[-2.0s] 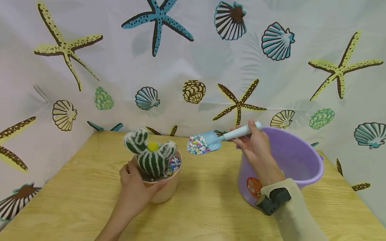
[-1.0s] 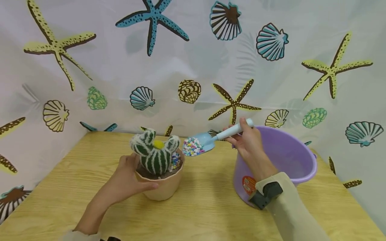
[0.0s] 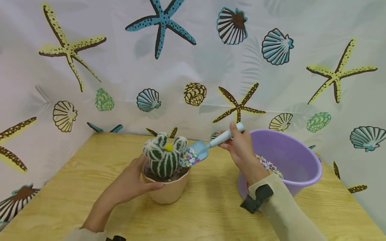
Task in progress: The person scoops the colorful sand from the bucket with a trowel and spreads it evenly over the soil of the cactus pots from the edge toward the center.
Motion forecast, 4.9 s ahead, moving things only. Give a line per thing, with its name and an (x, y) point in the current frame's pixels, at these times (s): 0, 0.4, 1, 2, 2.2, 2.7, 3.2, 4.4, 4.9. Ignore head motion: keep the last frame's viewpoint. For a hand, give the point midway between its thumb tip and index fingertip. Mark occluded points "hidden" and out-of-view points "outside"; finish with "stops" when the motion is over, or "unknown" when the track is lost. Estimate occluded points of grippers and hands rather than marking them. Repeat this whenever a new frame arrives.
light blue trowel: (210, 145) (209, 143) (208, 137) (205, 142) (208, 141) (213, 143) (219, 144) (243, 138) (255, 137)
left hand: (152, 160) (151, 159) (151, 160) (152, 161) (154, 164) (151, 161) (151, 163) (150, 177) (163, 179)
right hand: (217, 124) (215, 120) (211, 113) (206, 118) (210, 116) (217, 119) (224, 123) (249, 119) (262, 118)

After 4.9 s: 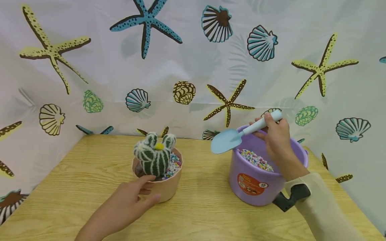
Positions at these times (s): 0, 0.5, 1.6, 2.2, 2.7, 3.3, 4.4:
light blue trowel: (243, 133) (260, 132) (284, 139) (282, 143) (277, 145) (277, 146) (260, 143)
left hand: (152, 178) (170, 177) (196, 166) (208, 152) (220, 143) (227, 144) (229, 145)
right hand: (249, 114) (267, 113) (285, 121) (279, 124) (267, 125) (269, 126) (256, 121)

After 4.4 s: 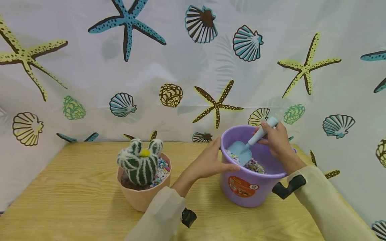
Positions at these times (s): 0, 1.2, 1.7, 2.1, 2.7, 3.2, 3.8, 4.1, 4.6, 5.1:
light blue trowel: (250, 144) (258, 143) (259, 143) (257, 143) (256, 142) (255, 143) (257, 138) (261, 138) (261, 135) (254, 136)
right hand: (245, 122) (260, 124) (261, 124) (260, 123) (260, 124) (258, 124) (262, 122) (266, 123) (265, 121) (261, 121)

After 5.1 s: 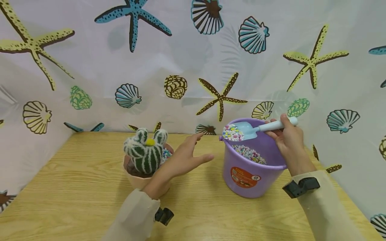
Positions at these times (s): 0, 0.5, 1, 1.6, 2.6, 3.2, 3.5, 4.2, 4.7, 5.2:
light blue trowel: (258, 129) (250, 129) (241, 130) (231, 130) (213, 132) (207, 132) (207, 132) (204, 132) stops
left hand: (197, 141) (190, 144) (182, 148) (177, 153) (159, 166) (139, 169) (132, 162) (141, 155) (139, 156) (136, 154)
right hand: (264, 115) (257, 116) (248, 115) (239, 116) (221, 116) (216, 116) (216, 116) (212, 115) stops

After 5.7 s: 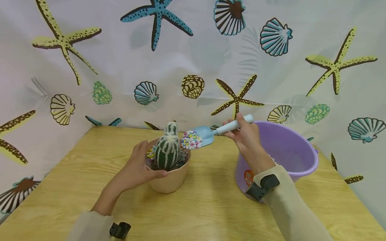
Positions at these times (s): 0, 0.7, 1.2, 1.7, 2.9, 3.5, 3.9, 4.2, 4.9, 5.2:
light blue trowel: (215, 132) (211, 134) (207, 137) (205, 137) (201, 135) (202, 136) (205, 135) (206, 135) (217, 132) (226, 133)
left hand: (152, 151) (154, 153) (149, 153) (154, 153) (150, 154) (148, 155) (149, 154) (148, 154) (146, 158) (148, 161)
right hand: (223, 115) (218, 116) (211, 118) (207, 116) (202, 114) (202, 114) (205, 114) (206, 115) (219, 111) (228, 111)

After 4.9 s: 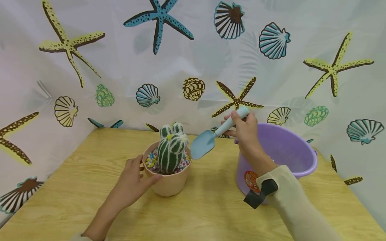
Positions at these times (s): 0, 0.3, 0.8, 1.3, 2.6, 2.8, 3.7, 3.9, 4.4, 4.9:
light blue trowel: (217, 133) (226, 134) (237, 133) (248, 133) (282, 132) (285, 134) (294, 142) (295, 142) (291, 144) (290, 146)
left hand: (148, 159) (149, 162) (154, 168) (176, 173) (203, 160) (206, 161) (222, 150) (223, 147) (231, 142) (235, 142)
right hand: (219, 113) (228, 112) (240, 113) (252, 113) (290, 115) (292, 116) (290, 123) (287, 123) (279, 125) (280, 129)

